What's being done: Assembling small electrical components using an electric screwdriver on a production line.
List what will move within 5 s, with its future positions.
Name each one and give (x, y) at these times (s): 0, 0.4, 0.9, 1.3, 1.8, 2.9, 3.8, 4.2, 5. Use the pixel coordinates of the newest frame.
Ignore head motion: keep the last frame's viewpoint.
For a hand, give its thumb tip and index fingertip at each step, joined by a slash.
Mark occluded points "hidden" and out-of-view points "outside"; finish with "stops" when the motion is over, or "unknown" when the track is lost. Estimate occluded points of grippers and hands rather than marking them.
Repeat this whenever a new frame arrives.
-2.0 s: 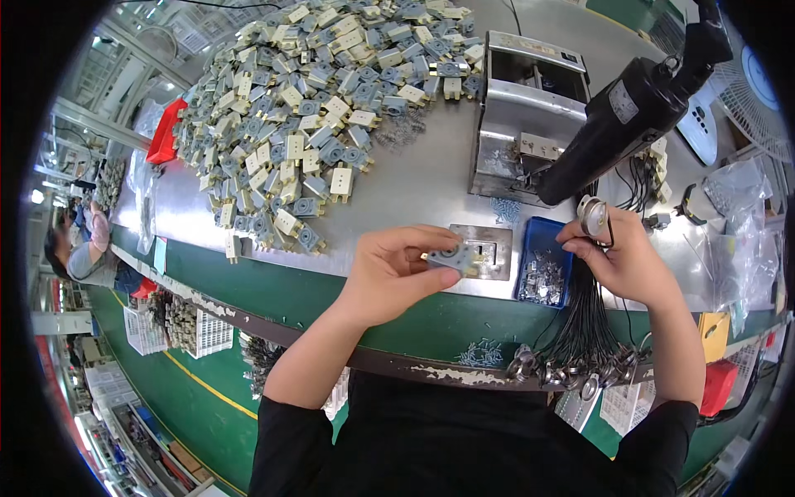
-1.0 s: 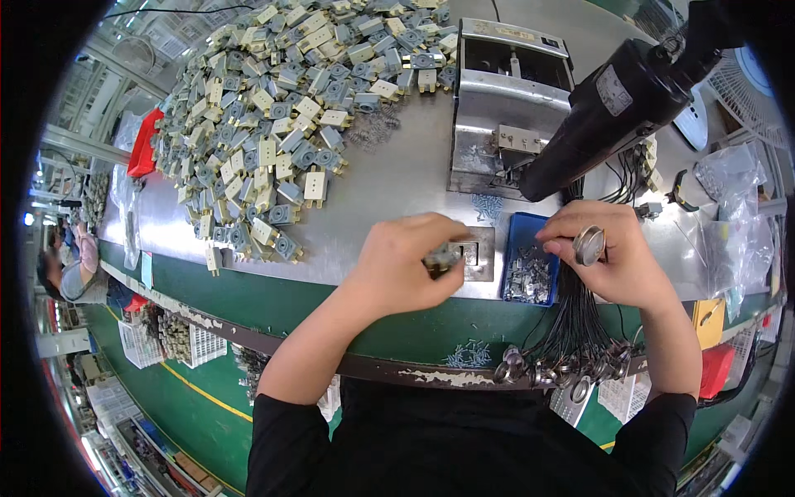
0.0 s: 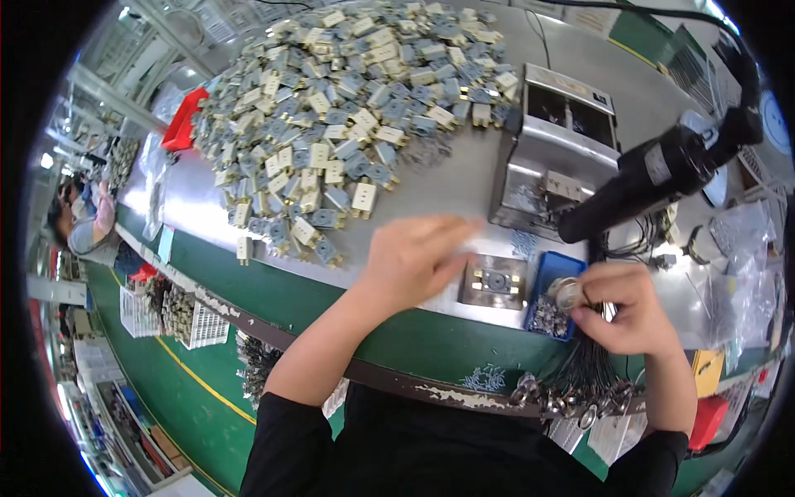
round metal capsule with black lead: (566, 294) (552, 299) (540, 289) (536, 255) (505, 254) (532, 285) (500, 262) (496, 277) (494, 282)
small metal spring: hidden hidden (426, 200) (468, 244) (486, 258) hidden hidden hidden hidden
left hand: (464, 264)/(475, 246) (416, 180)/(418, 174) (429, 210)/(433, 199) (459, 227)/(468, 234) (477, 262)/(484, 260) (466, 250)/(479, 241) (494, 291)/(500, 254) (495, 294)/(498, 263) (491, 297)/(499, 273)
right hand: (580, 308)/(574, 301) (570, 325)/(568, 312) (559, 325)/(556, 310) (519, 291)/(525, 274) (492, 275)/(508, 270) (550, 299)/(546, 290) (534, 281)/(526, 267) (530, 284)/(523, 273) (540, 282)/(521, 271)

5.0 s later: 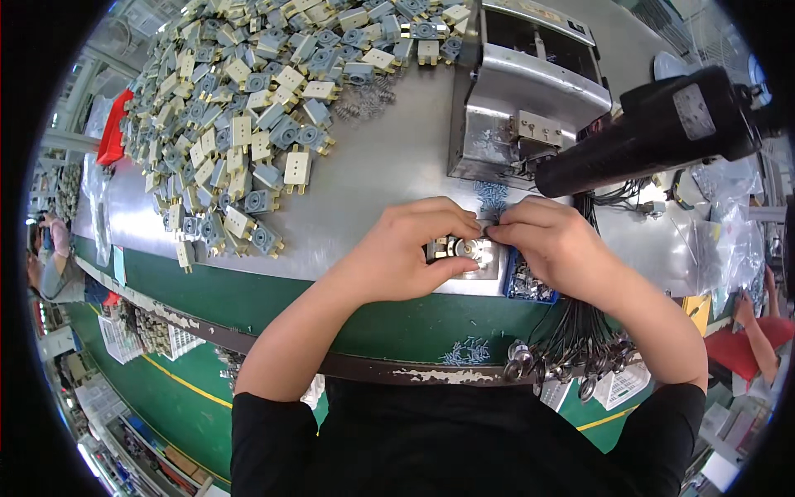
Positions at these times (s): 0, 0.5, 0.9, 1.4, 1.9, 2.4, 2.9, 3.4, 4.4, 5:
black electric screwdriver: (652, 130) (652, 130) (652, 130) (652, 130) (648, 139) (677, 76) (661, 77) (637, 189) (599, 248) (692, 131)
right hand: (520, 244)/(497, 233) (504, 236)/(493, 226) (498, 253)/(493, 238) (494, 242)/(498, 221) (740, 192)/(623, 72) unknown

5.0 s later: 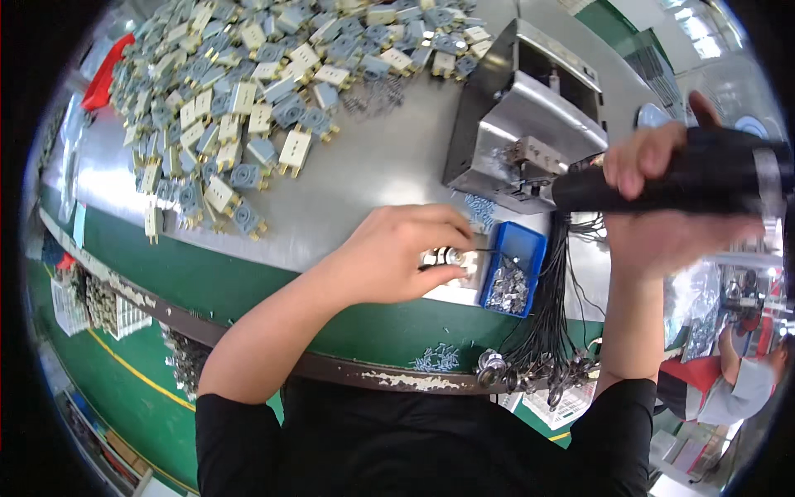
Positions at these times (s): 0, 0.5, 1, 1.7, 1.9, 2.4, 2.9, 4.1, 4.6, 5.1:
black electric screwdriver: (677, 178) (661, 134) (657, 137) (660, 136) (660, 139) (658, 137) (656, 141) (591, 224) (589, 228) (586, 144)
grey and cream switch housing: (443, 258) (434, 261) (434, 260) (436, 260) (435, 260) (435, 259) (436, 261) (443, 256) (440, 257) (445, 278)
round metal capsule with black lead: (452, 256) (446, 259) (446, 259) (449, 259) (449, 258) (448, 257) (448, 258) (451, 252) (448, 253) (457, 276)
left hand: (452, 274)/(462, 249) (447, 278)/(459, 251) (447, 277)/(458, 251) (447, 277)/(460, 250) (448, 277)/(460, 250) (447, 278)/(459, 249) (449, 277)/(459, 249) (459, 272)/(458, 240) (457, 274)/(460, 243) (455, 291)/(464, 271)
right hand: (760, 272)/(677, 79) (744, 186)/(639, 70) (741, 189)/(638, 73) (748, 189)/(639, 68) (747, 190)/(639, 68) (745, 193)/(632, 68) (746, 200)/(618, 67) (683, 340)/(522, 156) (687, 337)/(521, 101) (637, 184)/(559, 94)

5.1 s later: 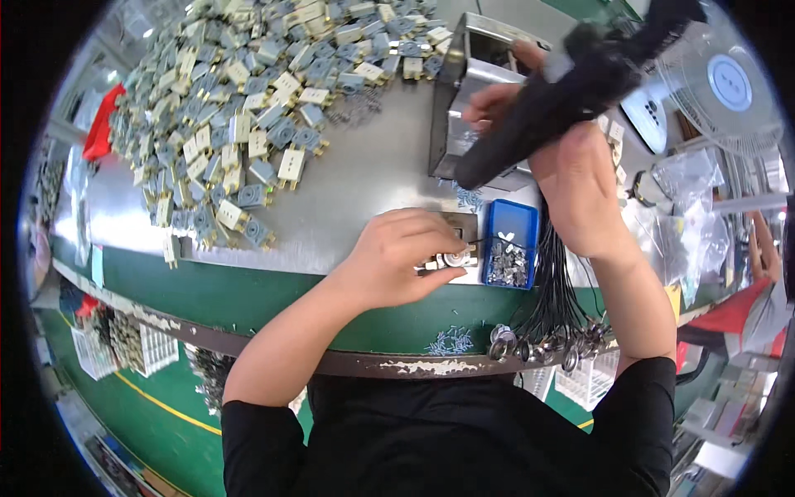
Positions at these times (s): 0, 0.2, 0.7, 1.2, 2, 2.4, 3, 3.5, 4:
black electric screwdriver: (547, 109) (575, 104) stops
grey and cream switch housing: (443, 261) (440, 261) (437, 252) (559, 239) hidden hidden hidden hidden hidden
round metal capsule with black lead: (455, 257) (451, 258) (449, 246) (569, 232) hidden hidden hidden hidden hidden
round metal capsule with black lead: hidden hidden hidden hidden hidden hidden (528, 326) (639, 206) (477, 263)
left hand: (456, 272)/(460, 251) (453, 273)/(453, 254) (452, 264)/(443, 238) (513, 326)/(508, 254) (508, 383)/(534, 353) (506, 377)/(534, 330) (533, 352)/(546, 291) (502, 367)/(514, 340) (492, 296)/(495, 249)
right hand: (580, 124)/(506, 69) (565, 162)/(550, 127) (462, 267)/(465, 235) (561, 227)/(577, 201) (557, 244)/(565, 251) (570, 234)/(573, 255) (565, 286)/(568, 269) (635, 212)/(623, 214) (528, 251)/(529, 240)

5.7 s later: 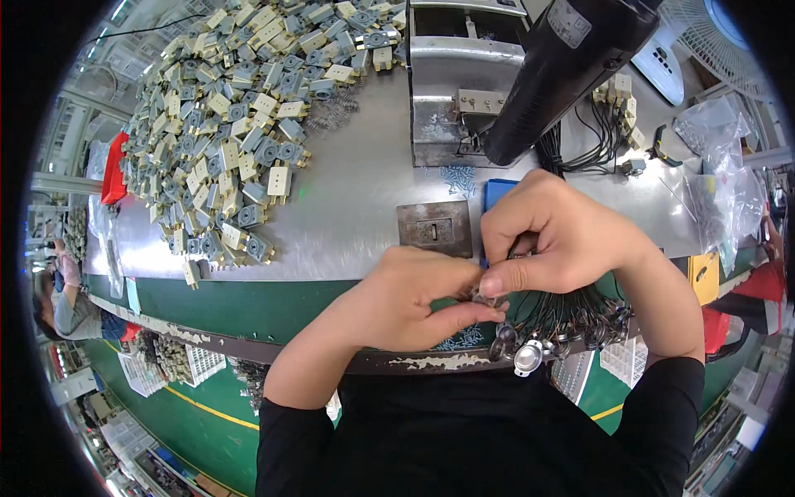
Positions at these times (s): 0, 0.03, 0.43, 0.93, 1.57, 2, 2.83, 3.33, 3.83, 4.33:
round metal capsule with black lead: (484, 296) (485, 297) (455, 259) (452, 216) (528, 225) (482, 259) (561, 202) (567, 211) (564, 214) (533, 241)
grey and cream switch housing: (280, 181) (280, 181) (280, 181) (280, 181) (276, 181) (333, 230) (376, 223) (436, 232) stops
left hand: (488, 314)/(487, 295) (488, 315)/(485, 297) (436, 261)/(469, 252) (458, 230)/(459, 207) (294, 192)/(272, 177) (334, 250)/(320, 205) (399, 215)/(382, 200) (443, 255)/(430, 228) (340, 143)/(331, 138) (354, 171)/(352, 165)
right hand: (483, 292)/(512, 269) (484, 294)/(511, 273) (489, 243)/(459, 226) (499, 243)/(460, 204) (539, 240)/(528, 218) (530, 240)/(532, 230) (551, 212)/(532, 200) (543, 217)/(533, 204) (547, 223)/(535, 218) (552, 257)/(549, 257)

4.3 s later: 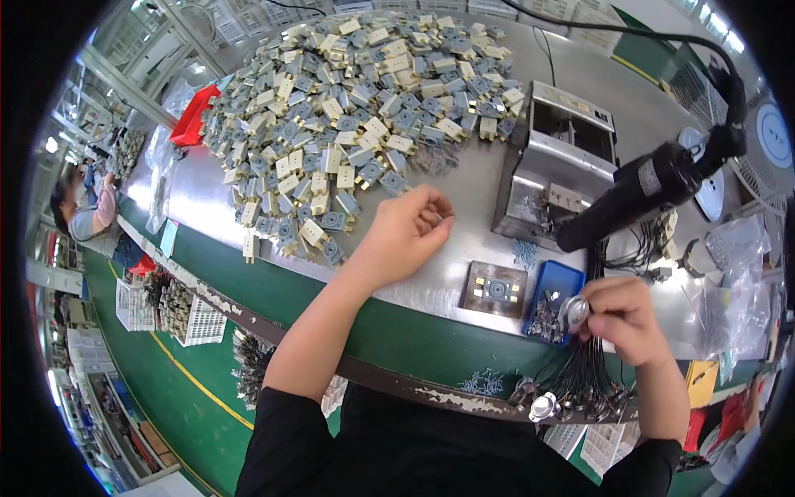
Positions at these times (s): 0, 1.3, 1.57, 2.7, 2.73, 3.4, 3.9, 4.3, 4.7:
round metal capsule with black lead: (574, 313) (504, 274) (500, 286) (486, 292) (484, 292) (498, 288) stops
grey and cream switch housing: (497, 290) (497, 290) (488, 289) (469, 292) (468, 291) (485, 288) stops
left hand: (442, 217)/(441, 211) (501, 304)/(507, 263) (498, 303)/(507, 269) (476, 307)/(487, 283) (476, 306)/(487, 282) (497, 308)/(496, 281) (497, 308)/(496, 282) (498, 307)/(504, 281) (494, 304)/(505, 284)
right hand: (585, 328)/(582, 329) (533, 286)/(525, 276) (529, 291)/(522, 279) (527, 301)/(514, 288) (527, 302)/(514, 289) (520, 296)/(516, 288) (519, 291)/(513, 281) (518, 286)/(523, 271) (668, 228)/(654, 149)

